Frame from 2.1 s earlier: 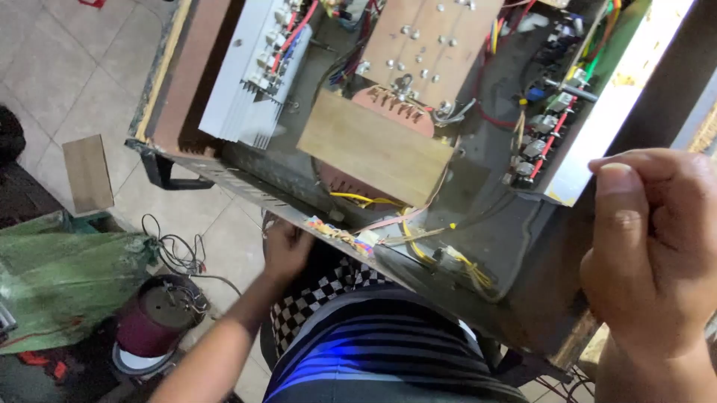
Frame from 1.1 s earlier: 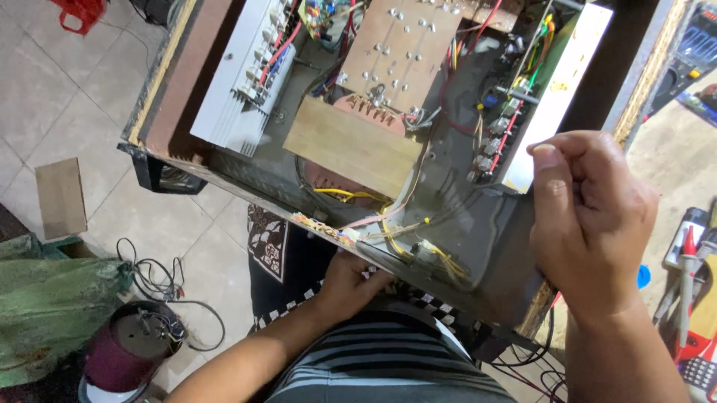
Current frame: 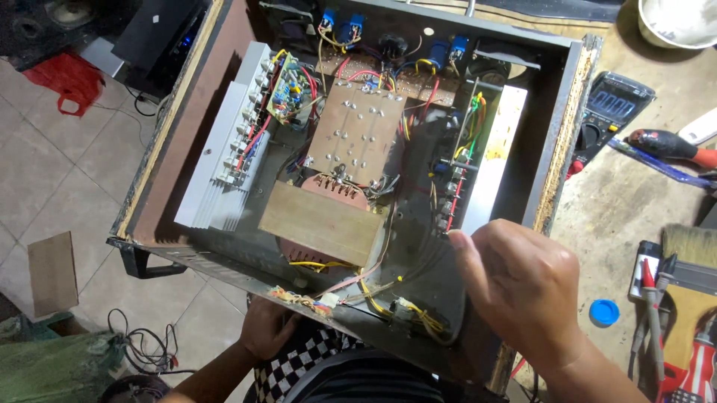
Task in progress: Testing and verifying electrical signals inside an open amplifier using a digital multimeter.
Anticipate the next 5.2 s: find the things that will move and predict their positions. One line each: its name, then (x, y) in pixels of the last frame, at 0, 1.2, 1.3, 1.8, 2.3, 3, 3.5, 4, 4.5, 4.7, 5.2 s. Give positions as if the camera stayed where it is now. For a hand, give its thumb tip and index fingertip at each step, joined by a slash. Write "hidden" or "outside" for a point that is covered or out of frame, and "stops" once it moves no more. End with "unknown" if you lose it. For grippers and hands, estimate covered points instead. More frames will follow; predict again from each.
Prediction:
left hand: (297, 320)/(300, 301) (298, 322)/(302, 298) (301, 321)/(307, 297) (384, 340)/(387, 330) (401, 342)/(407, 317) (360, 332)/(364, 321) (296, 310)/(295, 295) (296, 306)/(295, 298) stops
right hand: (462, 235)/(478, 263) (472, 236)/(486, 265) (476, 233)/(488, 257) (470, 225)/(487, 254) (473, 225)/(486, 251) (471, 231)/(482, 257) (473, 231)/(487, 256) (474, 234)/(486, 256) (474, 233)/(487, 259) (472, 232)/(485, 255) (470, 231)/(481, 256)

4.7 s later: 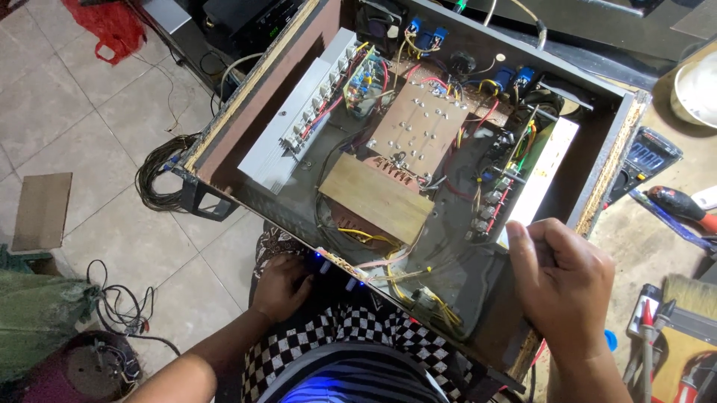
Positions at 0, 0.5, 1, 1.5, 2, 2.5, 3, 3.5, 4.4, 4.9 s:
left hand: (308, 281)/(307, 275) (309, 281)/(309, 274) (320, 289)/(318, 285) (414, 330)/(403, 315) (406, 319)/(406, 322) (325, 315)/(319, 308) (298, 327)/(308, 299) (297, 323)/(306, 296) (294, 324)/(305, 293) (287, 322)/(295, 309)
right hand: (517, 230)/(523, 251) (516, 228)/(521, 251) (516, 227)/(522, 251) (518, 231)/(525, 255) (518, 233)/(524, 258) (516, 232)/(523, 254) (513, 236)/(518, 255) (515, 235)/(523, 259) (508, 237)/(517, 261) (502, 235)/(514, 258)

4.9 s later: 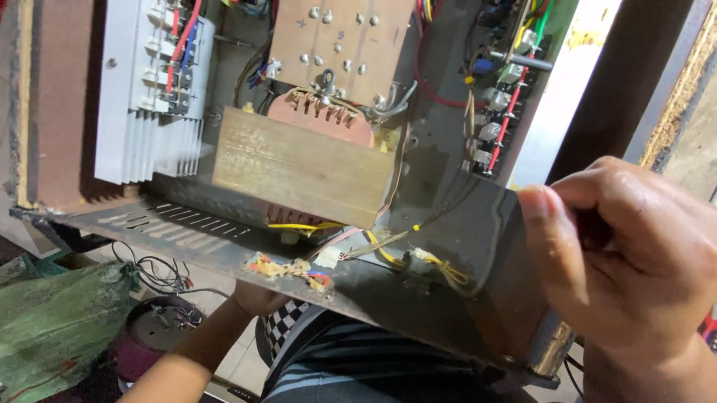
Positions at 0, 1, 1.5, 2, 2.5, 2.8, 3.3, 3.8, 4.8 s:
left hand: (294, 287)/(299, 271) (295, 285)/(300, 262) (295, 291)/(297, 253) (302, 299)/(304, 263) (303, 292)/(303, 272) (361, 299)/(348, 311) (379, 290)/(365, 291) (404, 291)/(366, 304) (423, 293)/(365, 298)
right hand: (526, 189)/(550, 230) (596, 198)/(542, 223) (707, 202)/(564, 224) outside/(685, 226) (575, 202)/(572, 226) (581, 197)/(581, 228) (566, 189)/(579, 213) (567, 170)/(581, 207) (574, 159)/(585, 198)

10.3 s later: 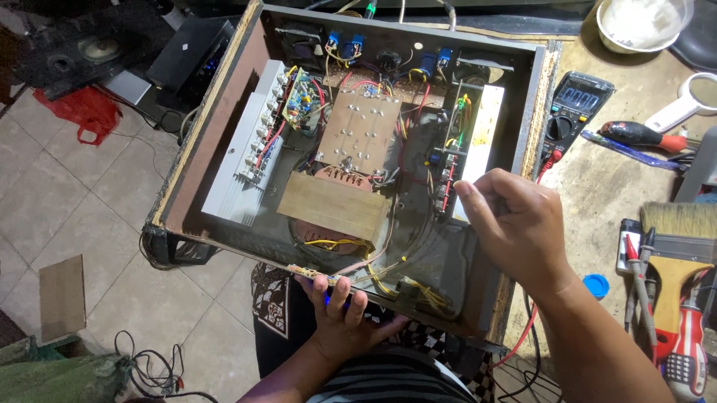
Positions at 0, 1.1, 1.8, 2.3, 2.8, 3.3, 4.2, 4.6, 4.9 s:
red and black multimeter test probes: (637, 264) (637, 264) (648, 267) (642, 266) (669, 294) (378, 346) (394, 278) (334, 267) (326, 256)
left hand: (405, 315)/(362, 296) (405, 311)/(366, 294) (401, 309)/(357, 290) (407, 311)/(369, 284) (407, 312)/(360, 291) (360, 372)/(346, 383) (314, 317)/(294, 308) (303, 295)/(307, 291) (306, 295)/(316, 294)
right hand: (464, 190)/(471, 209) (465, 188)/(476, 204) (676, 301)/(684, 297) (629, 284)/(658, 267) (669, 339)/(679, 317) (395, 390)/(383, 361) (438, 341)/(407, 289) (367, 307)/(338, 278) (364, 298)/(335, 265)

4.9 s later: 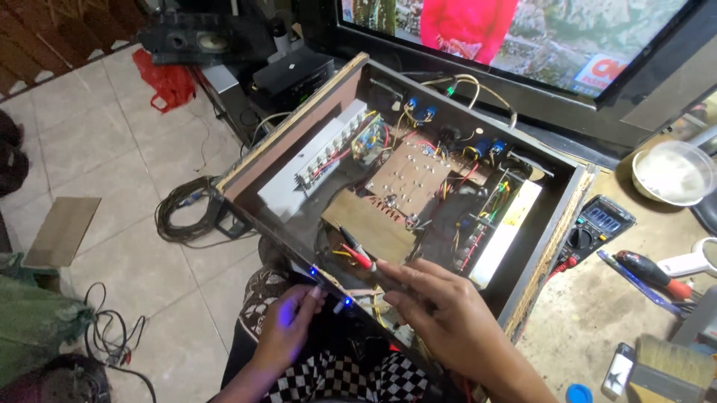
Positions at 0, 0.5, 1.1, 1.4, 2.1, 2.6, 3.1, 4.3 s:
right hand: (388, 299)/(373, 264) (395, 293)/(379, 258) (396, 291)/(385, 257) (396, 291)/(383, 257) (398, 291)/(384, 255) (397, 291)/(385, 258) (396, 291)/(384, 259) (402, 285)/(388, 258)

